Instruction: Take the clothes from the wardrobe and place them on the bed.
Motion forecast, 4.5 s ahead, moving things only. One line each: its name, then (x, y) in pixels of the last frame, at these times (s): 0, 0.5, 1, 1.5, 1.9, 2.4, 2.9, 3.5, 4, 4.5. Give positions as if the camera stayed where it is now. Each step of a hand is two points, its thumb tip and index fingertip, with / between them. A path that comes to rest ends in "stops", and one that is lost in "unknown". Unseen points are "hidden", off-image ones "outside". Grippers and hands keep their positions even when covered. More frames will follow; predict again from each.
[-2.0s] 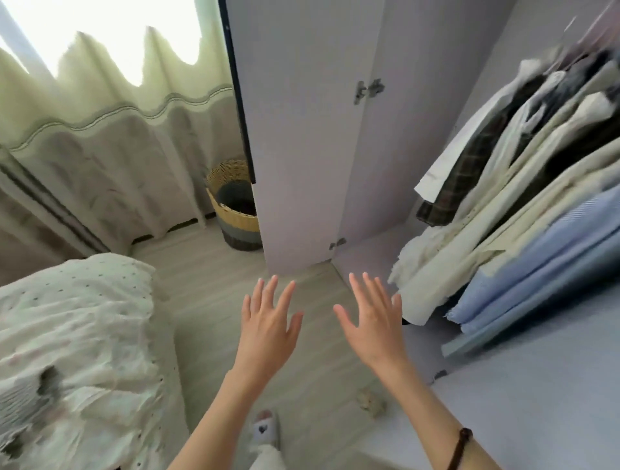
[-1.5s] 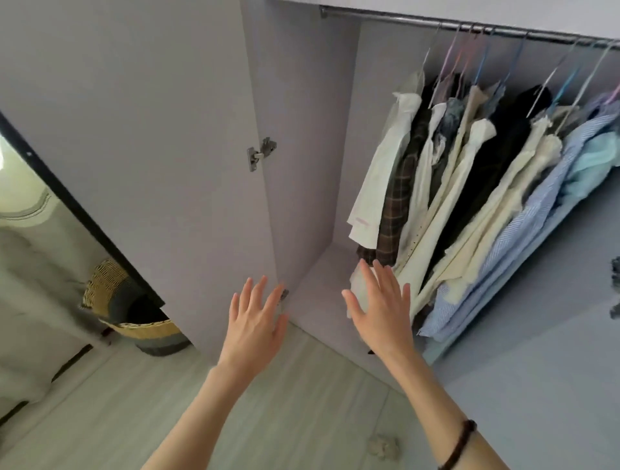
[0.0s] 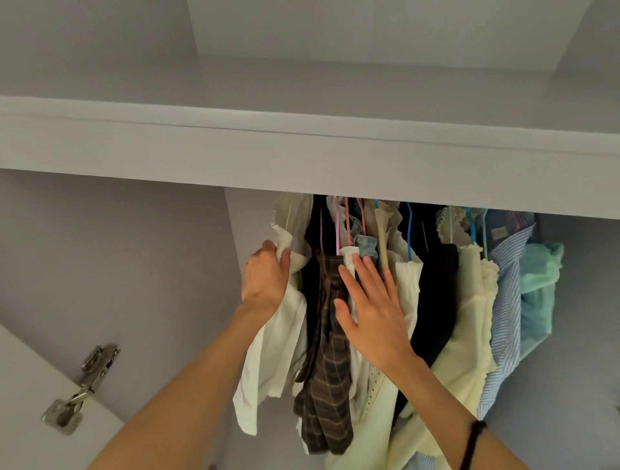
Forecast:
white pleated skirt on white hanger: (279, 334) (263, 327) (241, 413) (271, 443) outside outside hidden hidden hidden hidden
left hand: (284, 245)/(275, 256) (251, 258)/(247, 271) (228, 357)/(220, 372) (184, 377)/(187, 354) (231, 409)/(245, 384) outside unknown
right hand: (338, 297)/(343, 268) (336, 286)/(341, 258) (231, 279)/(230, 286) (248, 337)/(252, 358) (294, 372)/(318, 396) (267, 430)/(277, 437) outside unknown

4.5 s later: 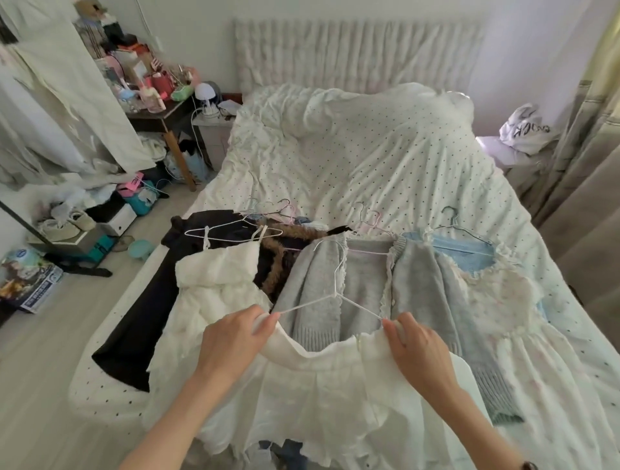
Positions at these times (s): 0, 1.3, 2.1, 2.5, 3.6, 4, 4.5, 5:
white pleated skirt on white hanger: (325, 402) (307, 303) (333, 275) stops
left hand: (279, 315)/(253, 335) (286, 221)/(280, 226) (337, 262)/(342, 252) (444, 322)/(459, 304) unknown
right hand: (387, 319)/(405, 340) (338, 227)/(341, 233) (378, 268)/(395, 258) (525, 384)/(574, 381) unknown

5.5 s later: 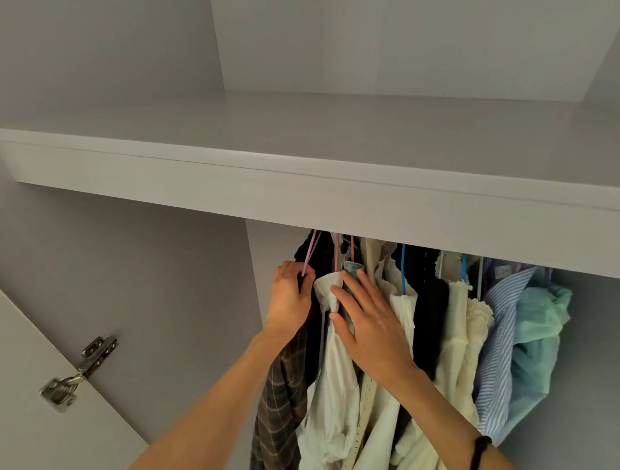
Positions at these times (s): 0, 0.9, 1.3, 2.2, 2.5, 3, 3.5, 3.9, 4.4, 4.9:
brown plaid skirt on pink hanger: (283, 378) (222, 439) outside outside outside hidden hidden hidden hidden hidden
left hand: (308, 274)/(312, 274) (228, 335)/(237, 332) (169, 452)/(178, 414) outside outside unknown
right hand: (334, 309)/(334, 287) (241, 281)/(248, 267) (188, 340)/(188, 350) outside outside unknown

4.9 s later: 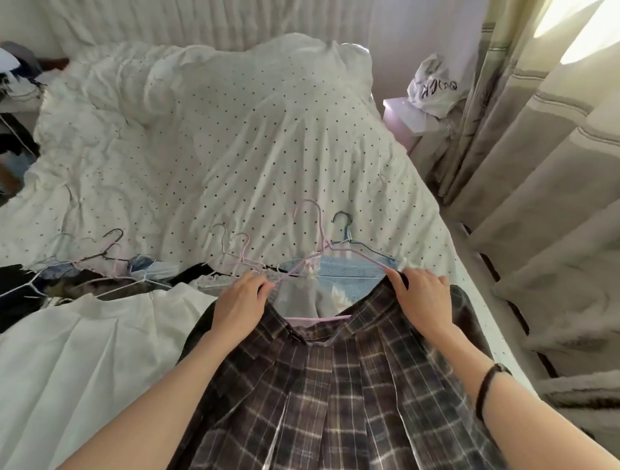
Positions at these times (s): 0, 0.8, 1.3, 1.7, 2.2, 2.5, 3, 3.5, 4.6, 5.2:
brown plaid skirt on pink hanger: (334, 397) (340, 346) hidden hidden hidden hidden hidden hidden hidden hidden
left hand: (271, 281)/(266, 290) (287, 285)/(282, 279) (349, 367)/(349, 346) outside unknown
right hand: (390, 268)/(406, 289) (376, 280)/(381, 279) (439, 375)/(445, 350) outside unknown

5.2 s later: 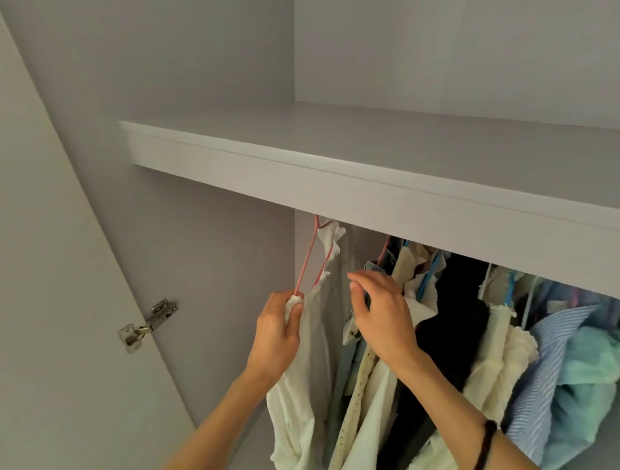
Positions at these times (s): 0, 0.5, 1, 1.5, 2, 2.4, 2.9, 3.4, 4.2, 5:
white blouse on coral hanger: (302, 378) (262, 464) outside outside hidden hidden hidden hidden hidden hidden
left hand: (299, 300)/(304, 295) (246, 396)/(253, 384) outside unknown
right hand: (353, 281)/(346, 273) (250, 295)/(243, 306) (141, 427)/outside outside unknown

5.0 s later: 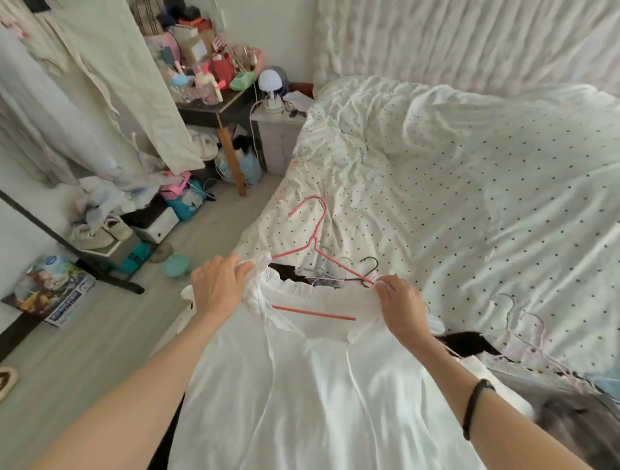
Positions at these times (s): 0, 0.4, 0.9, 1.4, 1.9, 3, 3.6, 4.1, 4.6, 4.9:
white blouse on coral hanger: (310, 388) (311, 382) (298, 400) (298, 400) (298, 400) hidden hidden hidden hidden hidden
left hand: (246, 260)/(234, 267) (273, 286)/(265, 294) (289, 315)/(287, 299) (459, 410)/(444, 349) unknown
right hand: (382, 284)/(378, 286) (375, 307)/(373, 308) (383, 326)/(387, 311) outside/(616, 421) unknown

